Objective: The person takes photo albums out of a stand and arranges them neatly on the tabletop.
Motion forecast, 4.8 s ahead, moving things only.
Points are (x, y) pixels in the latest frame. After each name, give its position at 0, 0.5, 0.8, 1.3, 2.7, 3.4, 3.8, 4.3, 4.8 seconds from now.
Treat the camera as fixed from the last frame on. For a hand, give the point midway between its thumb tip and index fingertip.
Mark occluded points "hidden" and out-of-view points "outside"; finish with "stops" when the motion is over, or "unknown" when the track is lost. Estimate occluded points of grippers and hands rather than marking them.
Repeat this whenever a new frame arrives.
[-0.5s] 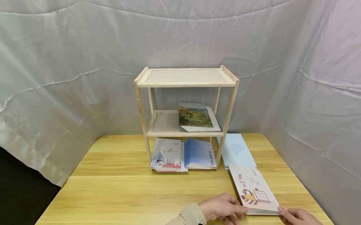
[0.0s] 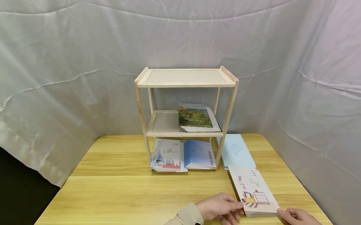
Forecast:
left hand: (244, 210) (232, 202) (219, 191) (206, 186) (185, 149) (181, 135) (181, 131) (184, 130) unknown

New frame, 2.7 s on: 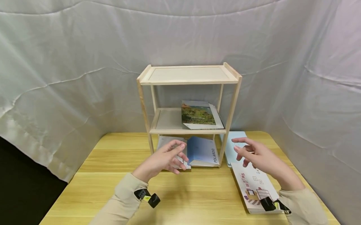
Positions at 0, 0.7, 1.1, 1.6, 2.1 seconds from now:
left hand: (187, 146) (184, 133) (184, 129) (187, 127) unknown
right hand: (233, 145) (225, 135) (221, 132) (217, 130) unknown

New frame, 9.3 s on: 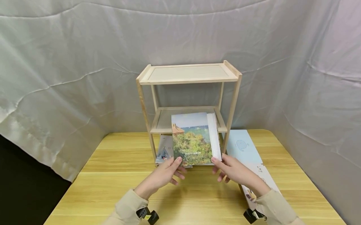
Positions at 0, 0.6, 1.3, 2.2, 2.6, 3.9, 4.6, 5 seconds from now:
album with coastal landscape painting: (195, 139) (199, 146) (202, 158) (204, 168) (205, 173) (210, 183) (211, 186) (211, 186)
left hand: (184, 161) (187, 169) (190, 182) (192, 190) (193, 194) (199, 206) stops
right hand: (213, 162) (217, 172) (220, 185) (222, 195) (223, 199) (229, 209) stops

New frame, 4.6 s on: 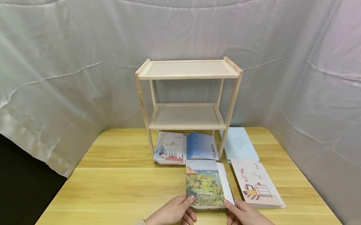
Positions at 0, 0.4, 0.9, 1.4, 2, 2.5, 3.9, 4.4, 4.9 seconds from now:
left hand: (197, 204) (199, 202) (199, 203) (200, 205) (201, 202) (199, 205) (194, 209) (192, 207) (189, 205)
right hand: (227, 210) (227, 209) (228, 210) (229, 210) (230, 209) (233, 211) (237, 212) unknown

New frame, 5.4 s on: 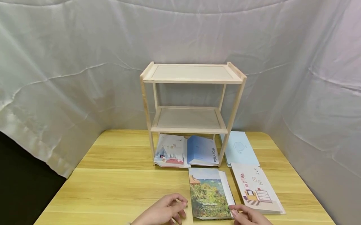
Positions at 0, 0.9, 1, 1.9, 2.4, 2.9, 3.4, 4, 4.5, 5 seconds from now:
left hand: (188, 204) (188, 182) (188, 179) (190, 165) (190, 161) stops
right hand: (231, 209) (224, 189) (223, 187) (221, 169) (219, 166) (216, 165) (214, 166) (216, 163) stops

